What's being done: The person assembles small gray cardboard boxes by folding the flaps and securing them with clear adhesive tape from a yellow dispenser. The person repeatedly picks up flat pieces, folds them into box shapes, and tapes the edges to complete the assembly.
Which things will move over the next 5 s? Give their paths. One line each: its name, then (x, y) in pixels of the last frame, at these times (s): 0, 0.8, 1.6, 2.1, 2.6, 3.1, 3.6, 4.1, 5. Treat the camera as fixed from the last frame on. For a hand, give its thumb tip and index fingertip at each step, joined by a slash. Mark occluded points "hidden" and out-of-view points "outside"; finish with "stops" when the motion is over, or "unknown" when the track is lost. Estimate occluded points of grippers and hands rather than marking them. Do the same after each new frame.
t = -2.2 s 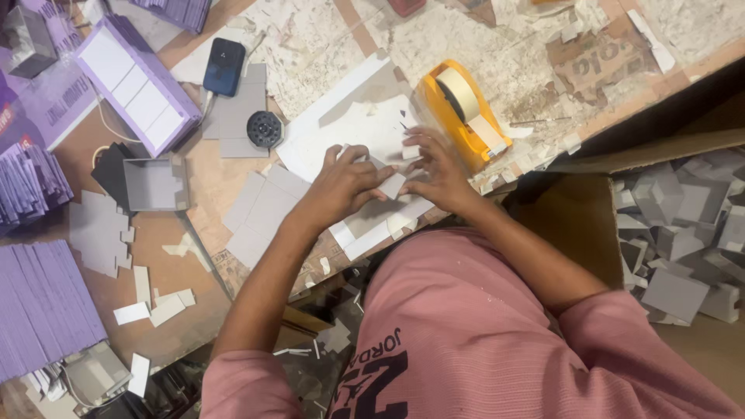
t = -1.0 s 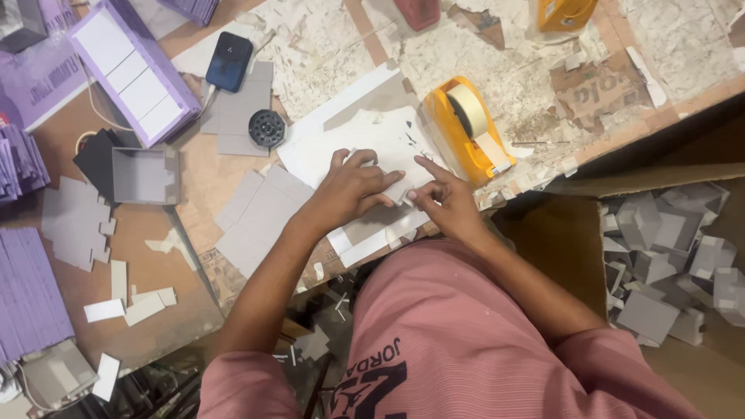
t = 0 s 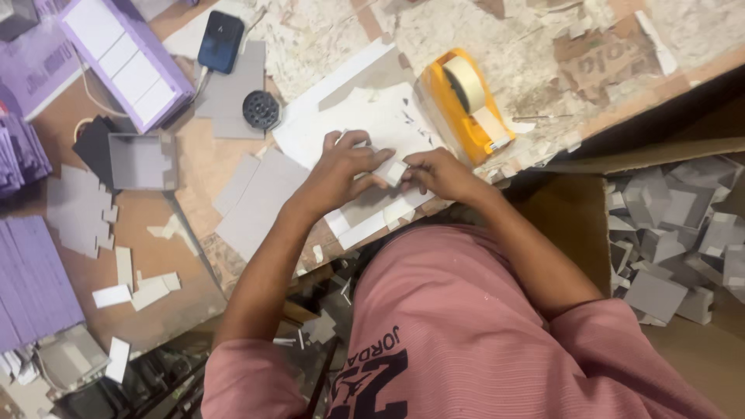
small gray cardboard box: (382, 171) (401, 169) (705, 235) hidden hidden hidden hidden hidden hidden
gray cardboard box blank: (260, 203) (260, 203) (260, 200) (358, 189) (351, 172) (358, 175) (362, 166) (369, 166) (362, 164)
left hand: (383, 187)/(392, 154) (382, 217)/(383, 210) (309, 212)/(307, 186) (324, 242)/(323, 234) (325, 221)/(312, 207) (335, 175)/(340, 150) (359, 189)/(359, 154) (376, 185)/(370, 144) (374, 178)/(368, 146)
right hand: (412, 173)/(402, 174) (419, 211)/(439, 159) (722, 244)/(739, 254) (458, 183)/(445, 142) (401, 174)/(403, 147) (395, 164)/(382, 136) (393, 176)/(369, 149) (382, 178)/(367, 152) (494, 130)/(492, 134)

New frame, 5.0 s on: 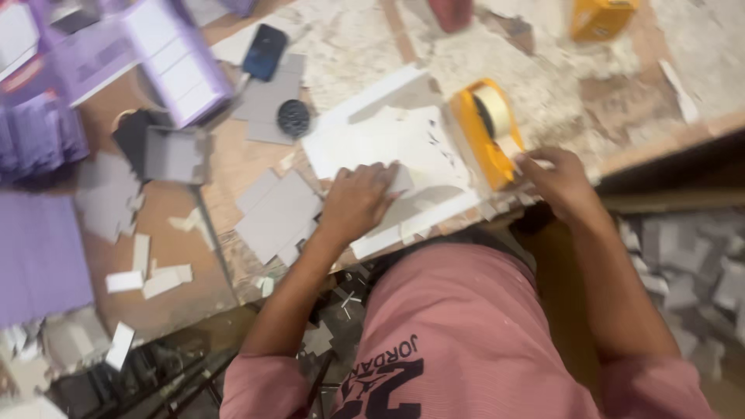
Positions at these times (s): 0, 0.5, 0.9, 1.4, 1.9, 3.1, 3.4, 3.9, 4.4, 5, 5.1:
left hand: (397, 195)/(394, 163) (399, 195)/(397, 160) (394, 196)/(394, 162) (391, 195)/(389, 161) (389, 195)/(386, 159) (393, 194)/(391, 160) (394, 196)/(387, 158) (391, 186)/(382, 149) (382, 168)/(362, 145) (403, 207)/(405, 170) (402, 206)/(406, 171)
right hand: (520, 158)/(517, 162) (538, 176)/(537, 176) (562, 167)/(584, 138) (515, 152)/(544, 125) (516, 181)/(542, 160) (399, 176)/(400, 128) (391, 180)/(395, 133) (413, 170)/(433, 135) (415, 207)/(422, 181) (412, 187)/(419, 158) (410, 185)/(417, 156)

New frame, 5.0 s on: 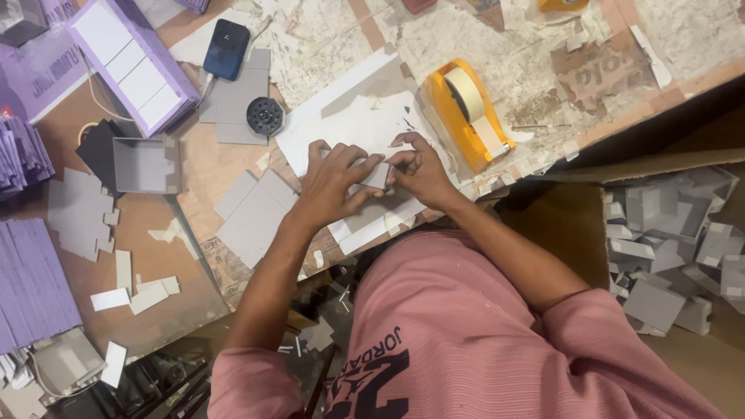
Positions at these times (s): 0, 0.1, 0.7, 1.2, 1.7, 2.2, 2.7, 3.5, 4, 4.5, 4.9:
gray cardboard box blank: (372, 177) (372, 177) (375, 176) (380, 177) (377, 178) (375, 175) (384, 161) (399, 171) stops
left hand: (380, 196)/(380, 158) (379, 196)/(381, 159) (382, 195)/(382, 162) (382, 194)/(385, 162) (379, 193)/(382, 152) (385, 193)/(378, 149) (399, 217)/(398, 205) (398, 185)/(399, 153) stops
right hand: (390, 175)/(395, 146) (388, 174)/(392, 143) (397, 165)/(401, 129) (399, 180)/(394, 160) (383, 175)/(392, 157) (395, 175)/(393, 181) (408, 180)/(409, 135) (491, 144)/(497, 156) (545, 181)/(543, 180) (495, 143)/(525, 100) (510, 176)/(538, 141)

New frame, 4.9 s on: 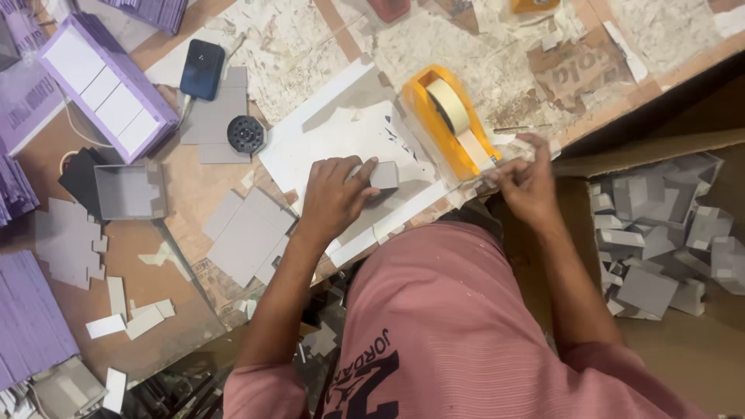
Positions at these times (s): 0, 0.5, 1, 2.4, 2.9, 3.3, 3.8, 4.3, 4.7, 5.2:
gray cardboard box blank: (378, 177) (379, 176) (376, 176) (388, 187) (384, 183) (383, 183) (430, 171) (662, 228) hidden hidden
gray cardboard box blank: (249, 235) (249, 235) (249, 235) (249, 235) (249, 235) (249, 235) (249, 235) (250, 234) (292, 193) (338, 193)
left hand: (378, 191)/(375, 158) (378, 192)/(376, 159) (378, 192)/(374, 161) (390, 204)/(397, 168) (391, 201)/(397, 166) (393, 202)/(389, 150) (357, 199)/(335, 165) (300, 229)/(254, 177) (331, 236)/(254, 166) (313, 205)/(294, 172)
right hand: (493, 172)/(519, 135) (453, 170)/(481, 113) (389, 173)/(397, 110) (411, 183)/(411, 151) (407, 189)/(405, 152) (397, 180)/(395, 187) (474, 219)/(461, 206) (639, 248)/(678, 239) (490, 193)/(493, 182) (380, 172)/(377, 140)

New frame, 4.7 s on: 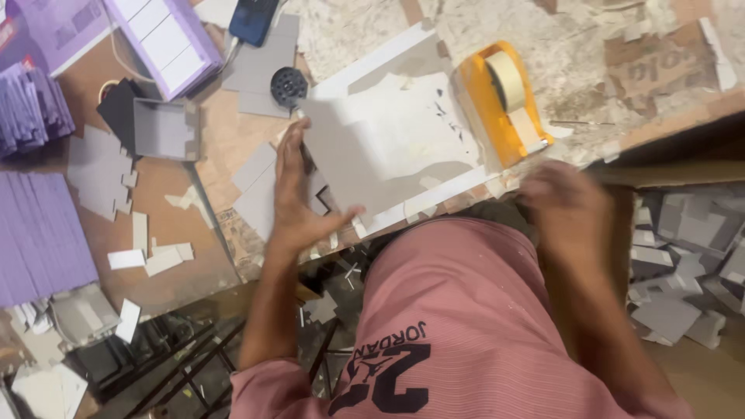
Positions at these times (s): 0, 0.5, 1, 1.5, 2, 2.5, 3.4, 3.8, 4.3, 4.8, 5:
gray cardboard box blank: (340, 157) (379, 166) (388, 150) (397, 146) (401, 145) (404, 147) (405, 147) (405, 145) (405, 148) (395, 150) (397, 149)
left hand: (365, 209)/(298, 125) (346, 176)/(332, 139) (386, 172)/(387, 135) (394, 165)/(399, 137) stops
right hand: (533, 189)/(537, 177) (419, 151)/(422, 117) (398, 153)/(395, 121) (409, 156)/(394, 122) (517, 135)/(528, 131) (535, 171)/(537, 175) (537, 153)/(561, 123) (557, 167)/(581, 139) (455, 155)/(464, 104) (417, 139)/(411, 93) (408, 143)/(405, 93)

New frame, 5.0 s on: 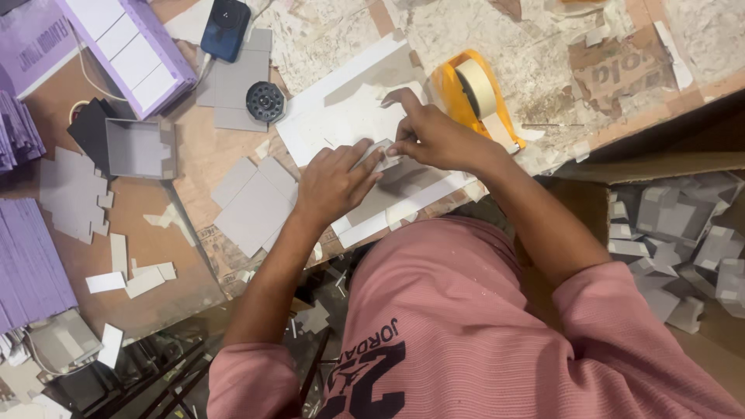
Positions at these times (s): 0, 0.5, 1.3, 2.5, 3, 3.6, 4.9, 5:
gray cardboard box blank: (378, 158) (378, 149) (375, 160) (390, 163) stops
left hand: (379, 176)/(380, 151) (381, 177)/(372, 141) (373, 162)/(352, 123) (395, 186)/(403, 146) (396, 184)/(405, 147) (398, 183)/(408, 147) (397, 183)/(402, 131) (398, 182)/(401, 135)
right hand: (391, 151)/(386, 103) (381, 166)/(384, 116) (398, 162)/(413, 123) (404, 164)/(415, 136) (406, 164)/(413, 142) (406, 161)/(411, 138) (407, 159)/(404, 173) (412, 160)/(404, 168)

